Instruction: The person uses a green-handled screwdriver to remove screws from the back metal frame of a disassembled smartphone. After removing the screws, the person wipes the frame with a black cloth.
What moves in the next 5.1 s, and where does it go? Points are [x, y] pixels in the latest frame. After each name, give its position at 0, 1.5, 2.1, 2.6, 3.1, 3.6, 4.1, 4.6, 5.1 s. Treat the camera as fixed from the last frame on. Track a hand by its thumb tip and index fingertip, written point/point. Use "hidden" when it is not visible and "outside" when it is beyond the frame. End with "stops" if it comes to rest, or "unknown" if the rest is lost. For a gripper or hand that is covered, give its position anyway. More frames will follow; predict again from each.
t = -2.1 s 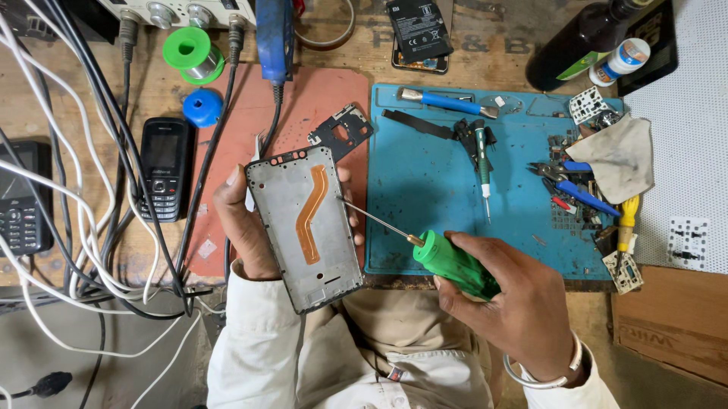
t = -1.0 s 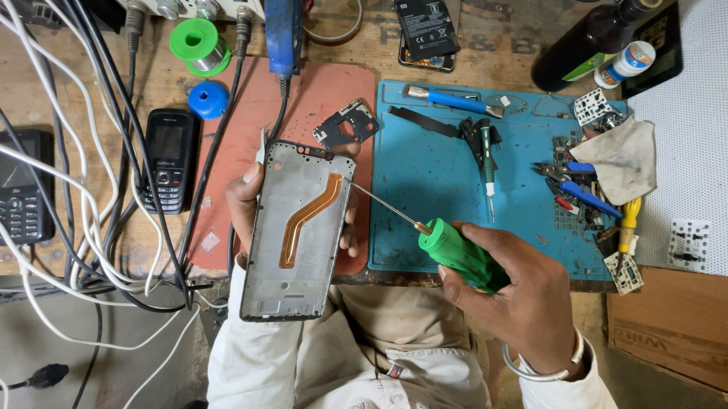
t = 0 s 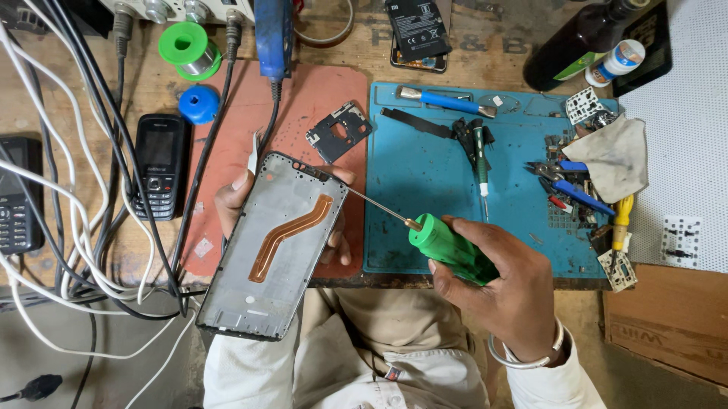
thick green-handled screwdriver: [447, 247] [444, 249] [447, 250] [442, 251] [442, 248] [438, 245] [430, 243] [445, 251] [453, 255]
left hand: [236, 179]/[331, 179] [229, 145]/[326, 143] [233, 148]/[329, 149] [250, 177]/[344, 189] [259, 178]/[359, 192] [267, 183]/[371, 195] [262, 184]/[369, 196] [243, 179]/[341, 188] [241, 178]/[347, 188]
right hand: [433, 264]/[452, 221] [427, 267]/[445, 224] [431, 269]/[450, 225] [425, 272]/[441, 226] [424, 268]/[443, 223] [420, 266]/[437, 221] [409, 266]/[429, 218] [426, 273]/[444, 224] [434, 277]/[449, 228]

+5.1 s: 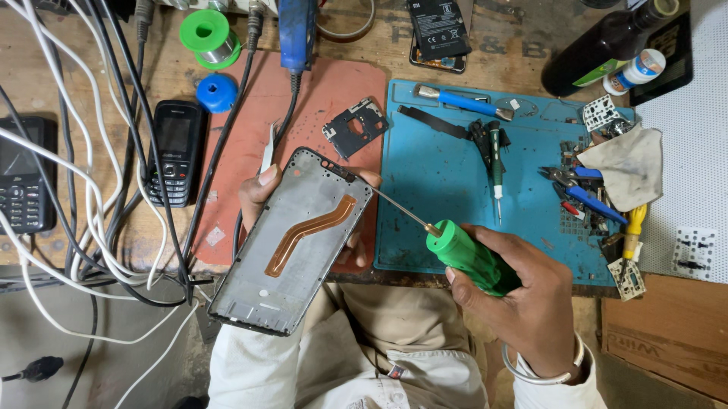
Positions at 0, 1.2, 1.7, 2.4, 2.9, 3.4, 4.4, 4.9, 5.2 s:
smartphone metal frame with orange flex cable: [291, 241] [296, 230] [292, 227] [292, 223] [291, 222] [296, 221] [333, 198] [322, 212] [327, 210]
thick green-handled screwdriver: [466, 256] [488, 219] [513, 75] [494, 42] stops
black cleaning brush: hidden hidden hidden hidden hidden hidden [550, 235] [373, 235] [374, 276]
left hand: [263, 168]/[367, 183] [256, 163]/[338, 141] [250, 159]/[344, 158] [248, 153]/[338, 162] [248, 150]/[338, 160] [249, 151]/[338, 160] [319, 182]/[289, 136] [340, 241]/[274, 189] [354, 278]/[313, 227]
right hand: [448, 277]/[466, 228] [471, 235]/[493, 191] [500, 49]/[522, 25] outside [586, 7]/outside [606, 27]/[631, 9] [544, 238]/[566, 212] [406, 222]/[413, 215] [355, 315]/[380, 275]

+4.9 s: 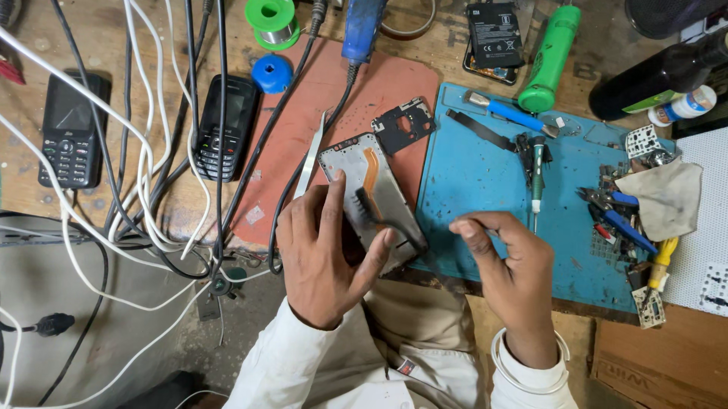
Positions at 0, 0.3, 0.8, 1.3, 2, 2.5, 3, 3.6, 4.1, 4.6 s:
smartphone metal frame with orange flex cable: [372, 204] [374, 203] [372, 199] [371, 201] [378, 227] [375, 229] stops
black cleaning brush: [421, 233] [412, 274] [416, 284] [436, 271] [465, 277] [456, 273] [436, 248] [406, 220] [382, 183] [418, 228]
left hand: [389, 234]/[335, 175] [394, 273]/[362, 218] [405, 278]/[401, 262] [400, 292]/[386, 243] [412, 299]/[415, 270] [415, 290]/[415, 258] [404, 284]/[410, 260] [403, 286]/[409, 262] [410, 290]/[405, 266] [415, 288]/[410, 262]
right hand: [459, 224]/[461, 219] [390, 309]/[419, 273] [397, 319]/[404, 297] [442, 301]/[441, 266] [473, 299]/[464, 266] [458, 290]/[453, 253] [440, 261]/[431, 228] [417, 235]/[408, 204] [390, 203]/[383, 173] [425, 242]/[418, 210]

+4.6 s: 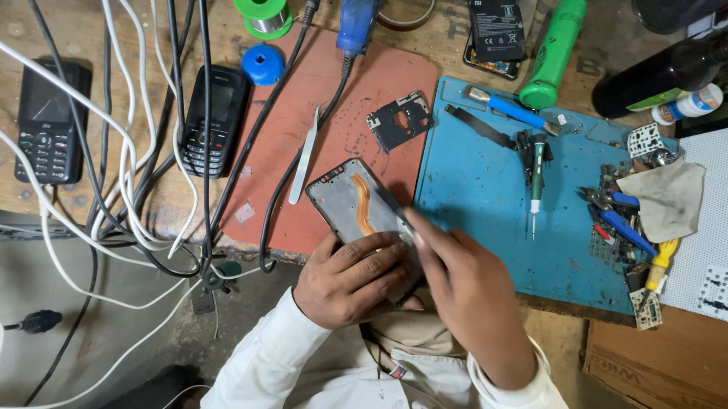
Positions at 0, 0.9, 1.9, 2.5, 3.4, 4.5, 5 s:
smartphone metal frame with orange flex cable: [366, 229] [364, 229] [371, 232] [321, 195] [356, 208] [356, 212] [372, 233]
black cleaning brush: [414, 229] [388, 192] [474, 207] [472, 206] [471, 208] [467, 210] [465, 213]
left hand: [410, 291]/[405, 264] [412, 288]/[407, 261] [419, 299]/[406, 262] [390, 247]/[378, 219] [404, 263]/[404, 239] [402, 267]/[399, 242] [396, 303]/[395, 259]
right hand: [420, 244]/[414, 211] [397, 206]/[387, 178] [468, 225]/[477, 191] [464, 223]/[478, 191] [462, 226]/[477, 192] [458, 228]/[474, 194] [453, 226]/[466, 195]

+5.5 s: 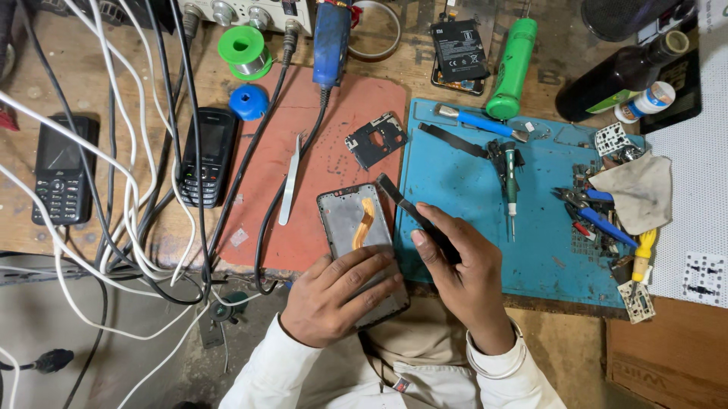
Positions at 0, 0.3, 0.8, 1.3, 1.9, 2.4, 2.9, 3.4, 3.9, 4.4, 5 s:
smartphone metal frame with orange flex cable: [363, 254] [378, 267] [380, 266] [380, 267] [382, 263] [382, 267] [382, 268] [382, 266] [375, 269] [384, 283] [366, 251]
black cleaning brush: [423, 224] [425, 226] [444, 191] [409, 200] [451, 191] [410, 197] [388, 205] [377, 204] [439, 190] [464, 223] [456, 294]
left hand: [372, 295]/[395, 272] [379, 308]/[406, 285] [367, 306]/[397, 281] [374, 302]/[398, 277] [377, 302]/[398, 277] [378, 302]/[400, 277] [378, 302]/[399, 280] [378, 302]/[398, 278] [376, 313]/[395, 296] [377, 344]/[392, 338] [343, 270]/[357, 248]
right hand: [417, 235]/[425, 206] [423, 236]/[427, 212] [444, 190]/[453, 184] [387, 195]/[414, 201] [416, 191]/[441, 196] [385, 200]/[412, 205] [360, 205]/[390, 208] [349, 203]/[380, 205] [414, 196]/[442, 200] [502, 203]/[429, 217] [476, 275]/[443, 269]

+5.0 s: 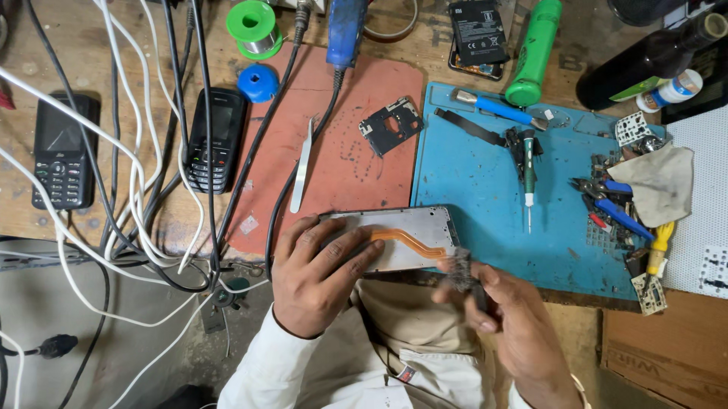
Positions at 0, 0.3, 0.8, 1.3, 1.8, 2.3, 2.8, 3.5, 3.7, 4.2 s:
smartphone metal frame with orange flex cable: [384, 241] [386, 243] [386, 240] [348, 231] [325, 225] [331, 226] [369, 232] [361, 219] [394, 222] [378, 213]
black cleaning brush: [474, 286] [508, 238] [466, 206] [486, 197] [442, 210] [493, 228] [476, 235] [478, 240] stops
left hand: [360, 260]/[375, 238] [387, 277]/[373, 242] [396, 270]/[372, 238] [363, 266]/[337, 236] [336, 265]/[314, 227] [332, 269]/[315, 225] [366, 268]/[350, 241] [329, 242]/[342, 225] [361, 250]/[376, 233] [343, 237]/[358, 215]
right hand: [496, 268]/[460, 260] [495, 237]/[504, 226] [444, 195]/[466, 199] [460, 198]/[472, 187] [415, 221]/[436, 200] [456, 242]/[479, 218] [467, 236]/[485, 217] stops

